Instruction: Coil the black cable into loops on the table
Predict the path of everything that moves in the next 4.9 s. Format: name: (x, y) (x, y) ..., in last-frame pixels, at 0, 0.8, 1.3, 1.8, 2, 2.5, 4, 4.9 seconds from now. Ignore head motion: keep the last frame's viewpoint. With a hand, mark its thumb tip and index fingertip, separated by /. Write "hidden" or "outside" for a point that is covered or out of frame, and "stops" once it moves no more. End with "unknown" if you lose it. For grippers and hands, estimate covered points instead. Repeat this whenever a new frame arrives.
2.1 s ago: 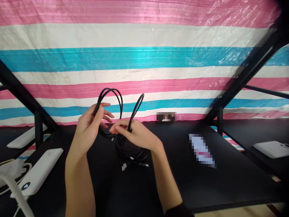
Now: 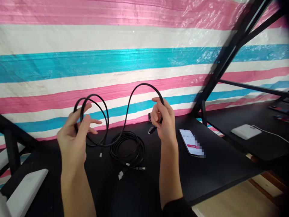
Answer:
black cable: (115, 136) (111, 143) (117, 136) (105, 120) (105, 123) (113, 116) (111, 115) (123, 125)
left hand: (90, 115)/(92, 106) (50, 121)/(49, 112) (75, 112)/(91, 109) (96, 117)/(103, 116) (98, 119)/(103, 117) (99, 118)/(100, 119) (88, 115)/(85, 133) (109, 118)/(108, 123)
right hand: (158, 100)/(150, 100) (199, 103)/(196, 103) (167, 103)/(162, 103) (107, 124)/(107, 119) (112, 124)/(112, 119) (131, 107)/(128, 113) (122, 108)/(122, 115) (133, 113)/(135, 117)

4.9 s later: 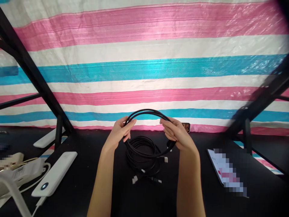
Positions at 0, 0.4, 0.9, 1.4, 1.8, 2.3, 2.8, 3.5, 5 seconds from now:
black cable: (148, 130) (146, 137) (149, 135) (154, 113) (147, 113) (144, 120) (143, 143) (141, 152) (138, 148)
left hand: (137, 120)/(134, 124) (139, 120)/(142, 117) (142, 118)/(142, 121) (142, 123)/(140, 137) (131, 119)/(129, 134) (132, 115)/(134, 123) (131, 140)/(131, 133) (132, 151)/(131, 146) (112, 133)/(113, 125)
right hand: (160, 120)/(161, 124) (151, 123)/(147, 115) (158, 120)/(155, 112) (180, 108)/(175, 112) (160, 118)/(159, 112) (157, 127)/(157, 121) (156, 145)/(156, 143) (157, 149)/(154, 147) (147, 127)/(140, 119)

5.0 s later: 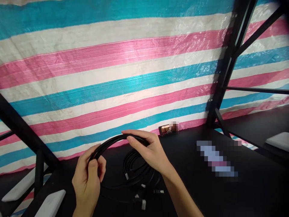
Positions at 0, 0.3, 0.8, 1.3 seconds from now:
black cable: (124, 162) (119, 171) (112, 172) (129, 160)
left hand: (97, 154)/(99, 145) (98, 165)/(99, 157) (87, 166)/(95, 163) (125, 174)/(126, 174)
right hand: (127, 139)/(121, 133) (118, 155)/(115, 145) (124, 163)/(123, 169) (140, 156)/(138, 155)

